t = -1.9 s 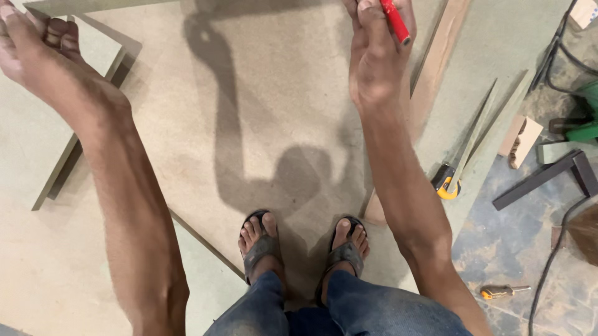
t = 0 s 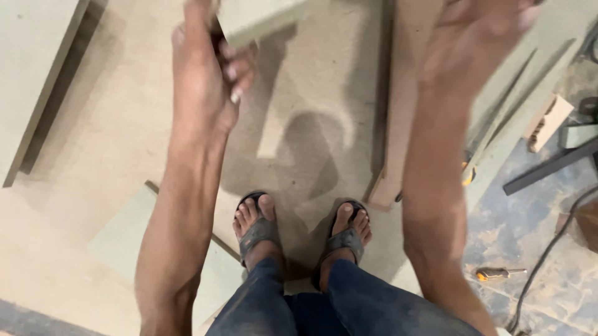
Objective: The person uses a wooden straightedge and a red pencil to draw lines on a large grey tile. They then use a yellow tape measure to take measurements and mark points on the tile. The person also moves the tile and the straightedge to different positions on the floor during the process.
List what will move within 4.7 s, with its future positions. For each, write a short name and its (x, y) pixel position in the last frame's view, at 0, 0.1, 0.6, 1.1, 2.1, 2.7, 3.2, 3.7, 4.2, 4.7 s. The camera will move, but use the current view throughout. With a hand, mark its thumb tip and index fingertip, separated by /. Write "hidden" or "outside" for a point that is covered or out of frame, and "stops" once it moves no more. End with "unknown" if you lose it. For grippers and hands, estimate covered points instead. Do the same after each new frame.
red pencil: hidden (497, 3) (436, 101) (446, 130) (461, 290) (431, 322) (509, 157) (525, 133) (490, 156) (496, 173)
long grey tile with pencil lines: (262, 15) (309, 22) (359, 8) outside outside outside outside outside stops
wide wooden straightedge plank: (411, 47) (411, 47) (423, 78) (446, 67) (572, 264) (548, 321) (597, 314) stops
bunch of thin grey-green strips: (509, 103) (509, 103) (509, 103) (509, 103) (509, 103) (509, 103) (509, 103) (539, 96) (530, 113) (504, 141)
left hand: (203, 1)/(223, 47) (243, 36)/(251, 78) (309, 68)/(310, 103) (310, 41)/(306, 66) (362, 83)/(362, 101) (380, 93)/(381, 112) (417, 107)/(404, 128) (408, 138)/(396, 137) (427, 122)/(420, 131) (415, 121)/(411, 129)
right hand: outside outside/(481, 4) (403, 96)/(446, 81) (406, 143)/(451, 117) (445, 261)/(475, 282) (423, 285)/(448, 325) (456, 144)/(496, 147) (491, 134)/(516, 124) (471, 151)/(477, 149) (466, 175)/(482, 171)

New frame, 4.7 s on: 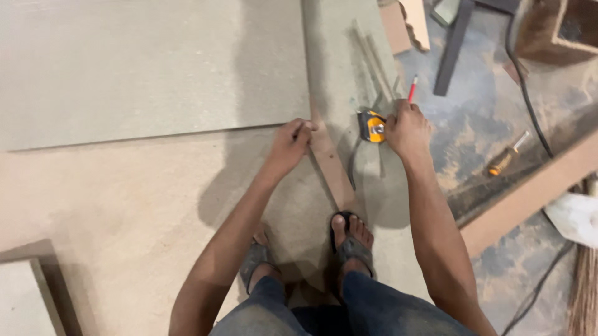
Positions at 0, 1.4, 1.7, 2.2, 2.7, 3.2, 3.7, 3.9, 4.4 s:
red pencil: (411, 95) (340, 130) (343, 130) (344, 126) (330, 131) (329, 130) (371, 125) (375, 129) (376, 144)
bunch of thin grey-green strips: (385, 75) (434, 135) stops
left hand: (308, 125)/(314, 129) (317, 119)/(320, 114) (320, 122)/(322, 118) (322, 112)/(324, 108) (311, 109)/(304, 114) (304, 103)/(303, 109) (285, 120)/(281, 138) (283, 131)/(284, 149) (300, 137)/(299, 149)
right hand: (393, 117)/(401, 102) (328, 135)/(326, 121) (330, 135)/(329, 120) (339, 134)/(329, 108) (332, 144)/(318, 114) (331, 143)/(314, 110) (357, 126)/(359, 106) (366, 140)/(376, 114) (364, 149)/(378, 127)

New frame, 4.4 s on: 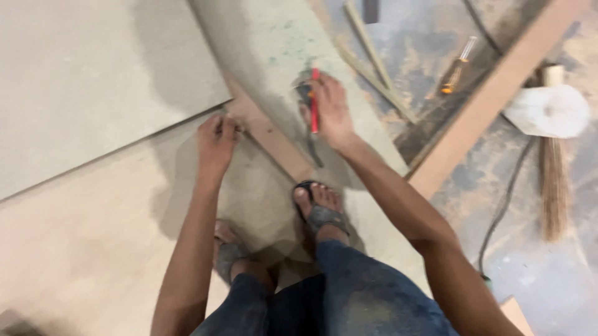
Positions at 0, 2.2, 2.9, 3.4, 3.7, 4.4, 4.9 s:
red pencil: (315, 98) (303, 11) (168, 63) (168, 55) (199, 32) (152, 159) outside
long grey tile with pencil lines: (98, 70) (98, 70) (52, 50) (75, 24) (104, 40) (52, 64) (52, 64)
yellow and black tape measure: (306, 91) (400, 61) stops
left hand: (232, 116)/(237, 128) (165, 105)/(161, 89) (108, 194)/(122, 195) (125, 201)/(138, 200) (131, 189)/(146, 188) (145, 118)/(156, 94) (51, 261)/(39, 242)
right hand: (305, 107)/(310, 79) outside (190, 94)/(154, 67) (202, 76)/(152, 58) (230, 64)/(184, 34) (151, 168)/(125, 154) (40, 110)/(9, 111)

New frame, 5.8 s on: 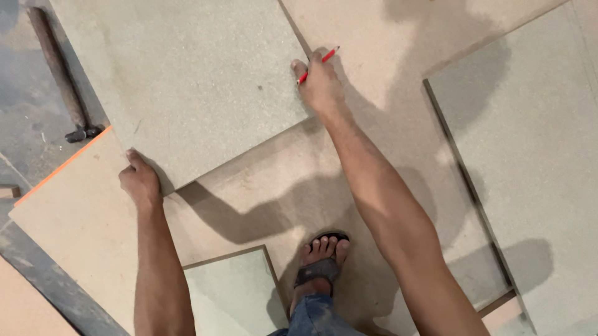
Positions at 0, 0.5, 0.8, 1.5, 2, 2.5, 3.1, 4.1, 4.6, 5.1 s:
red pencil: (318, 65) (374, 147) (411, 194) (407, 197) (498, 298) outside outside hidden hidden hidden
long grey tile with pencil lines: (533, 168) (533, 168) (533, 168) (533, 168) (533, 168) (525, 213) (510, 216) (552, 264) (577, 300) (567, 258)
wide grey tile: (182, 70) (244, 94) (320, 107) (401, 65) (415, 70) (407, 67) stops
narrow wooden straightedge plank: (502, 313) (502, 313) (502, 313) (502, 313) (502, 313) (506, 329) outside outside stops
left hand: (130, 149)/(150, 168) (168, 174)/(179, 192) (204, 138)/(204, 157) outside/(280, 0) (407, 154)/(411, 152) (486, 233)/(468, 227) (485, 232)/(467, 229) (510, 268)/(497, 271) (488, 215)/(480, 208) (495, 169)/(488, 158)
right hand: (290, 56)/(309, 57) (355, 140)/(366, 143) (393, 181)/(402, 177) (404, 185)/(411, 186) (481, 272)/(507, 283) (468, 316)/outside (471, 335)/outside outside unknown

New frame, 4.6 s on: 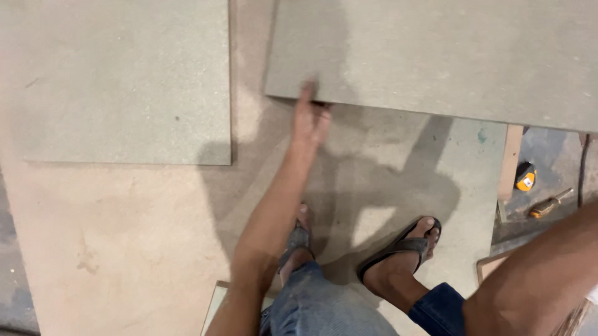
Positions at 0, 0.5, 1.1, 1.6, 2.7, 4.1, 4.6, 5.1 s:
red pencil: hidden hidden (494, 111) (241, 149) (443, 50) hidden (545, 206) hidden
long grey tile with pencil lines: (439, 51) (381, 38) (340, 42) (346, 30) (357, 26) (320, 27) stops
wide grey tile: (117, 75) (117, 75) (117, 75) (123, 90) (119, 59) stops
yellow and black tape measure: (525, 176) (525, 176) (525, 176) (525, 176) (525, 176) hidden (514, 189) hidden
left hand: (312, 79)/(318, 74) (243, 56)/(248, 49) (223, 84)/(232, 106) (107, 127)/(65, 142) (231, 69)/(213, 37) (288, 86)/(287, 56) (368, 126)/(385, 108) (415, 107)/(430, 89)

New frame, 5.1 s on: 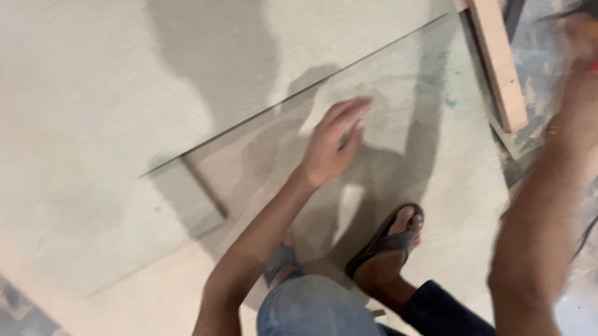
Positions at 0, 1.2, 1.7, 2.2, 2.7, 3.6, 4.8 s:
red pencil: hidden (427, 65) (371, 97) (372, 91) (376, 84) (376, 85) (264, 112)
yellow and black tape measure: hidden (154, 151) (206, 116) (149, 153) (121, 167) (128, 161) (134, 164)
left hand: (359, 122)/(365, 99) (164, 151)/(163, 138) (216, 118)/(215, 108) (161, 155)/(155, 141) (132, 169)/(121, 155) (140, 163)/(120, 151) (144, 169)/(129, 154)

